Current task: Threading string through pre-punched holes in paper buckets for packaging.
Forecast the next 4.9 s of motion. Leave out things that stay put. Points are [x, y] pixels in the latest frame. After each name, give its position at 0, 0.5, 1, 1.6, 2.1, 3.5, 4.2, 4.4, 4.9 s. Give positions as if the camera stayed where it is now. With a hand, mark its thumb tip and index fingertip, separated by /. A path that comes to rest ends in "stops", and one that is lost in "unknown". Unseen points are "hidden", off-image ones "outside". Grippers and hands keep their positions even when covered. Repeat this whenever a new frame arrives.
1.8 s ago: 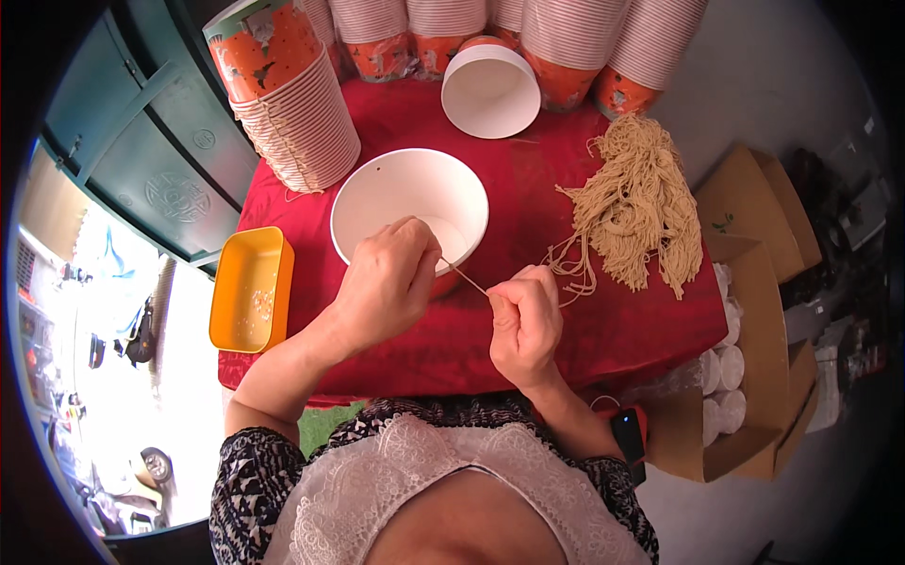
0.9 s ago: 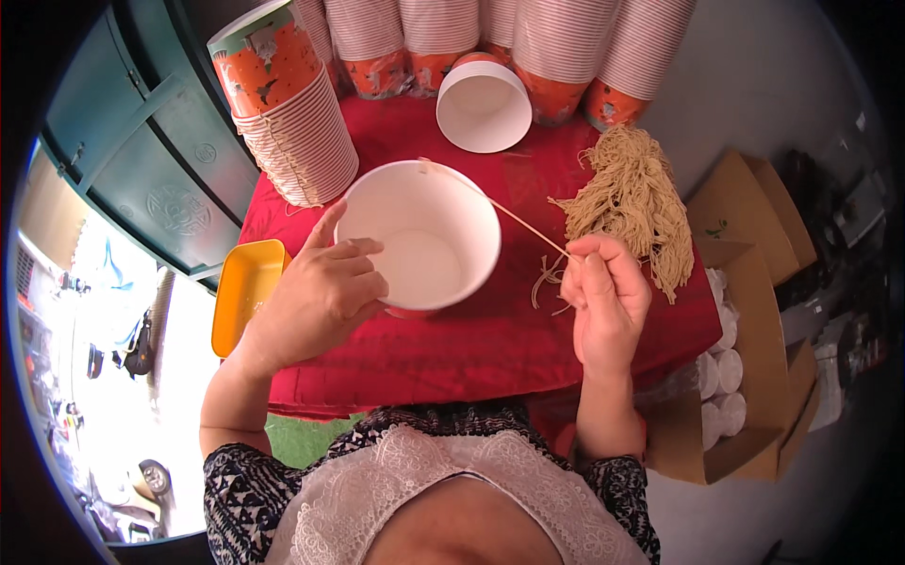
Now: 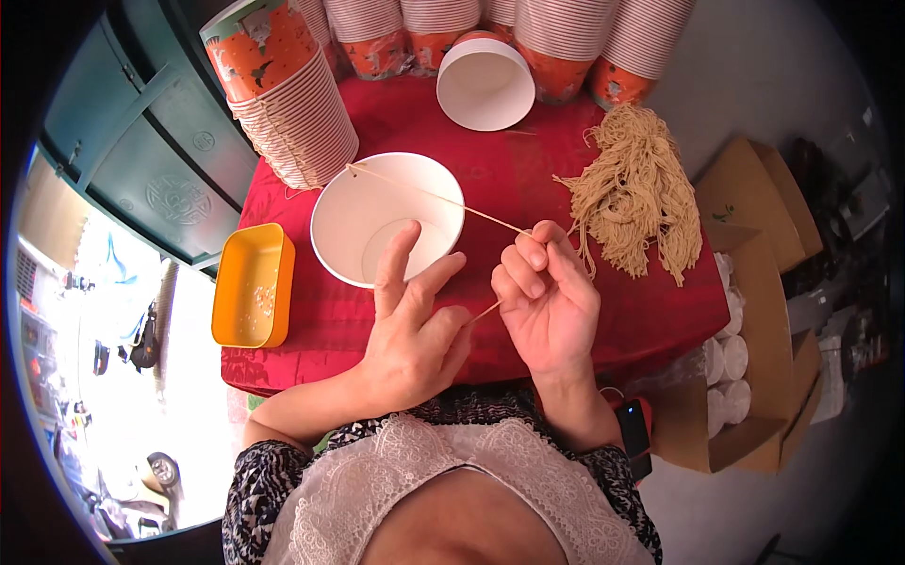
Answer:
piece of beige string: [478, 213] [469, 210] [459, 216] [459, 216] [463, 217] [453, 242] [448, 210] stops
left hand: [462, 324]/[459, 315] [428, 343]/[435, 327] [387, 286]/[382, 283] [371, 273]/[365, 275] [385, 262]/[396, 238] [442, 275]/[442, 269] [438, 266]/[430, 260] [438, 265]/[429, 262] [432, 254]/[425, 251]
right hand: [555, 240]/[544, 233] [461, 325]/[461, 295] [458, 309]/[467, 312] [449, 303]/[466, 311] [446, 288]/[454, 294] [480, 257]/[470, 251] [456, 263]/[452, 243] [451, 260]/[449, 244] [460, 256]/[464, 250]

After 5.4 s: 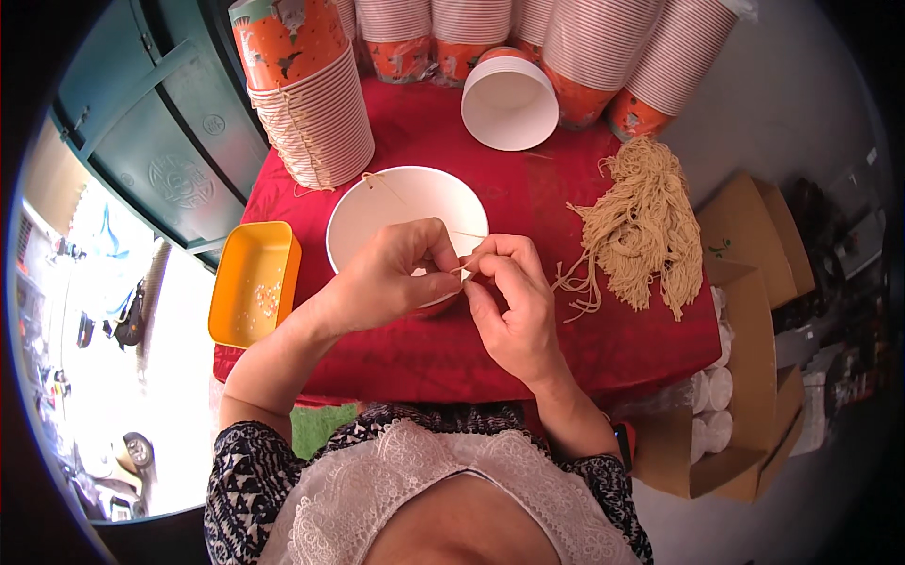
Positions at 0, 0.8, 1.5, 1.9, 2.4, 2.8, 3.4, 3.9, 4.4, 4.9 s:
piece of beige string: [468, 234] [470, 236] [469, 245] [469, 227] [458, 225] [441, 216] [423, 224] [409, 214] [444, 211] [464, 234]
left hand: [454, 285]/[445, 277] [456, 288]/[449, 278] [455, 280]/[448, 271] [455, 279]/[448, 270] [444, 271]/[442, 261] [453, 265]/[440, 259] [452, 274]/[433, 265] [456, 275]/[433, 272] [449, 265]/[439, 261] [439, 250]/[430, 246]
right hand: [472, 281]/[473, 266] [467, 280]/[474, 273] [463, 290]/[466, 284] [476, 266]/[476, 258] [476, 260]/[473, 256] [474, 242]/[464, 233] [466, 261]/[451, 255] [470, 270]/[467, 262] [481, 262]/[478, 260] [480, 274]/[477, 273]

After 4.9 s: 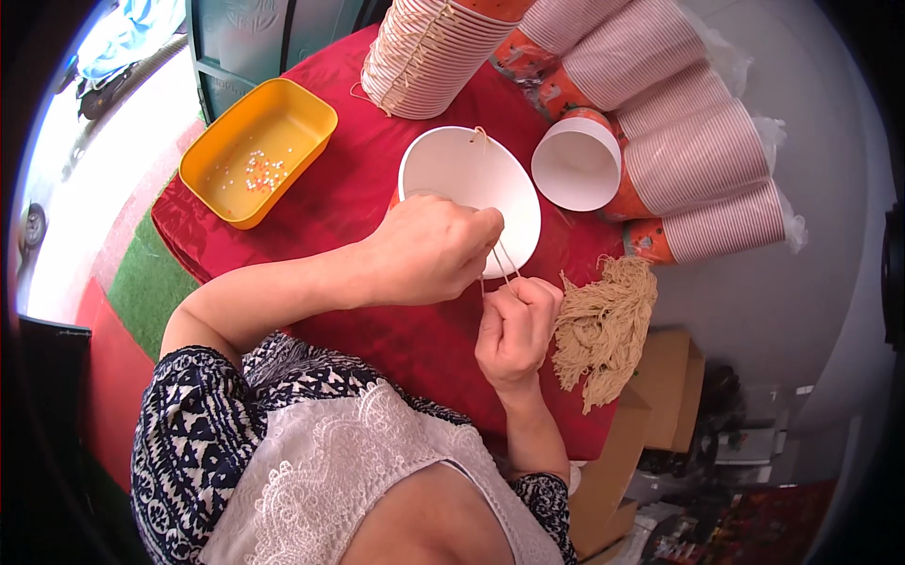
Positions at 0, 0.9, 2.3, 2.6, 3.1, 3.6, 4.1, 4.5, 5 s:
piece of beige string: [505, 254] [500, 239] [495, 234] [494, 233] [497, 230] stops
left hand: [474, 252]/[470, 243] [463, 275]/[463, 272] [463, 277]/[460, 272] unknown
right hand: [490, 293]/[494, 292] [514, 291]/[517, 289] [494, 284]/[499, 272] [485, 284]/[499, 279] [490, 282]/[497, 282] [495, 275]/[502, 276] [491, 281]/[496, 273] [489, 286]/[494, 278] [483, 288]/[492, 279]

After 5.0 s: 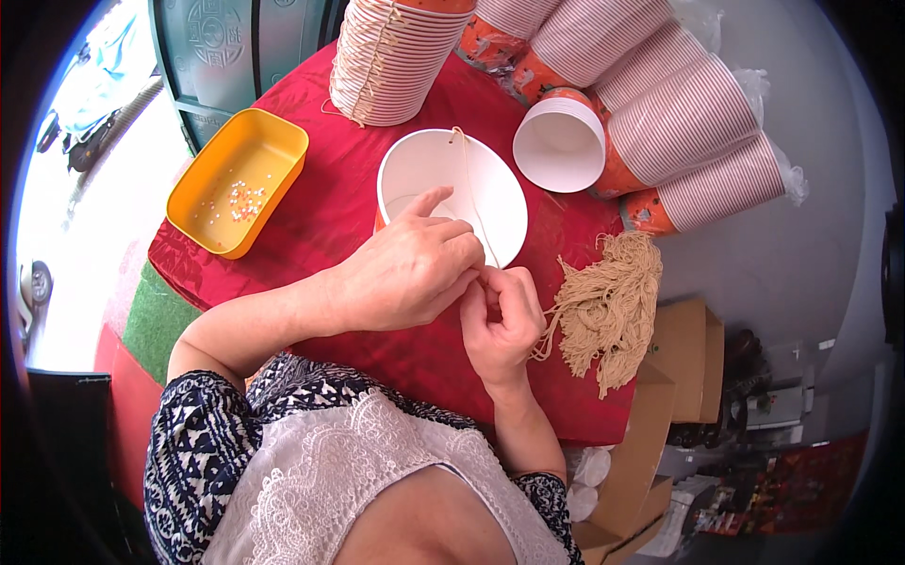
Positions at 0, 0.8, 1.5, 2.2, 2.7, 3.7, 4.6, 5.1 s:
orange printed paper bucket: [451, 199] [451, 198] [449, 199] [455, 205] [457, 216] outside outside outside
piece of beige string: [481, 223] [481, 220] [479, 224] [491, 230] [518, 213] hidden outside [405, 14]
left hand: [462, 278]/[461, 269] [447, 274]/[468, 268] [451, 279]/[459, 275] [442, 279]/[439, 286] [372, 242]/[371, 210] outside outside outside
right hand: [473, 285]/[479, 276] [477, 275]/[475, 278] [488, 276]/[493, 265] [506, 258]/[514, 269] [500, 261]/[516, 260] [495, 242]/[505, 220] [487, 253]/[478, 250] [487, 259]/[478, 257]

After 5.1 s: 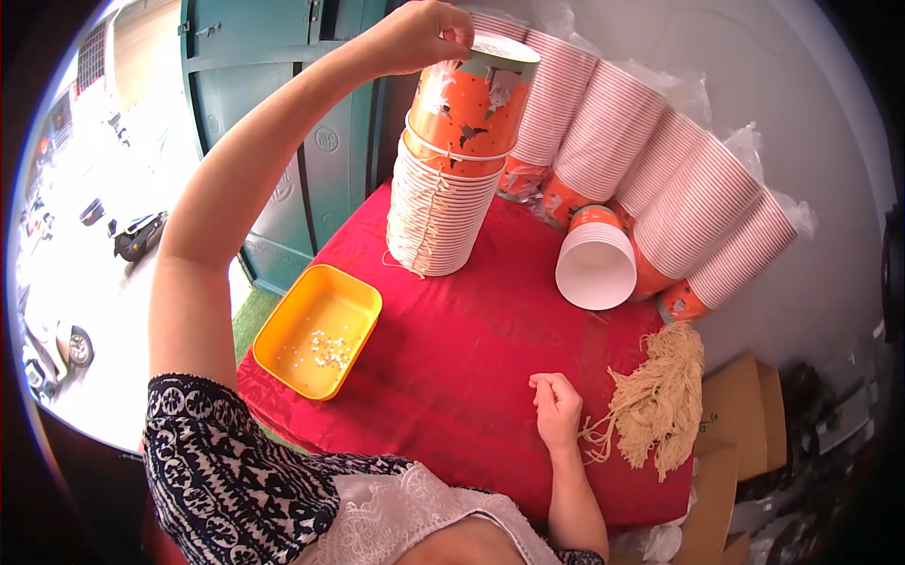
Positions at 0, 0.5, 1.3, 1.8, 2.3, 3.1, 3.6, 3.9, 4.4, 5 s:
teal metal door: [290, 148] [290, 148] [290, 148] [290, 148] [327, 113] [337, 120] [350, 119] [354, 120] [331, 121] [382, 120]
left hand: [461, 52]/[455, 46] [463, 66]/[457, 60] [344, 56]/[355, 38] [307, 75]/[324, 42] [332, 65]/[326, 32] [326, 65]/[319, 29] [334, 68]/[312, 38] [337, 69]/[311, 41] [325, 76]/[324, 45] [324, 52]/[339, 26]
right hand: [541, 380]/[533, 380] [543, 381]/[534, 380] [543, 383]/[533, 383] [546, 386]/[536, 387] [545, 390]/[538, 391] [542, 394]/[536, 395] [540, 398]/[533, 398] [543, 397]/[537, 396] [545, 397]/[538, 398] [536, 400]/[530, 401]

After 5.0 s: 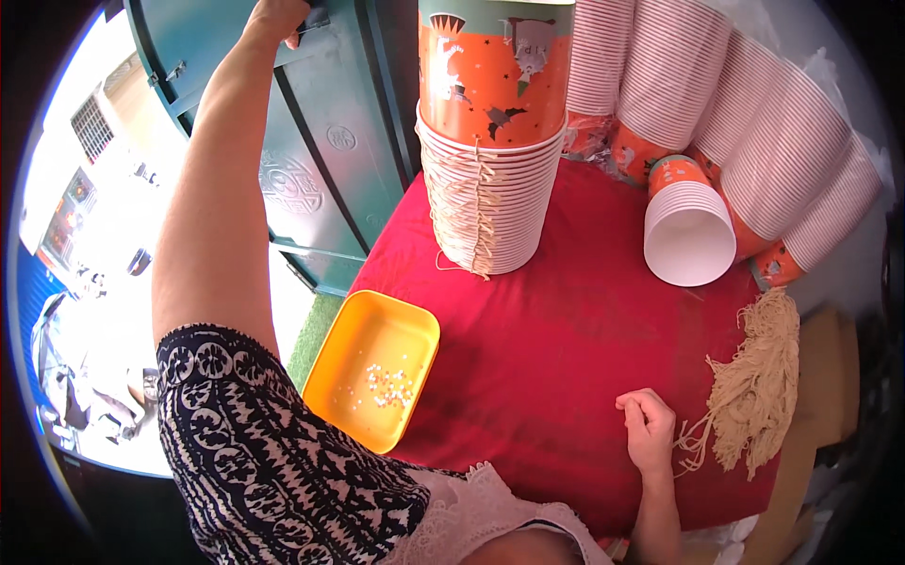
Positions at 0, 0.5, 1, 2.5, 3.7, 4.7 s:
teal metal door: [297, 133] [305, 133] [306, 132] [284, 181] [271, 198] [249, 185]
left hand: [315, 40]/[321, 9] [294, 46]/[288, 22] [345, 39]/[311, 25] [336, 73]/[292, 61] [300, 101]/[264, 92] [363, 163]/[341, 156]
right hand: [629, 401]/[622, 401] [634, 400]/[627, 400] [633, 400]/[626, 400] [622, 399]/[615, 398] [613, 396]/[608, 394] [576, 400]/[575, 400]

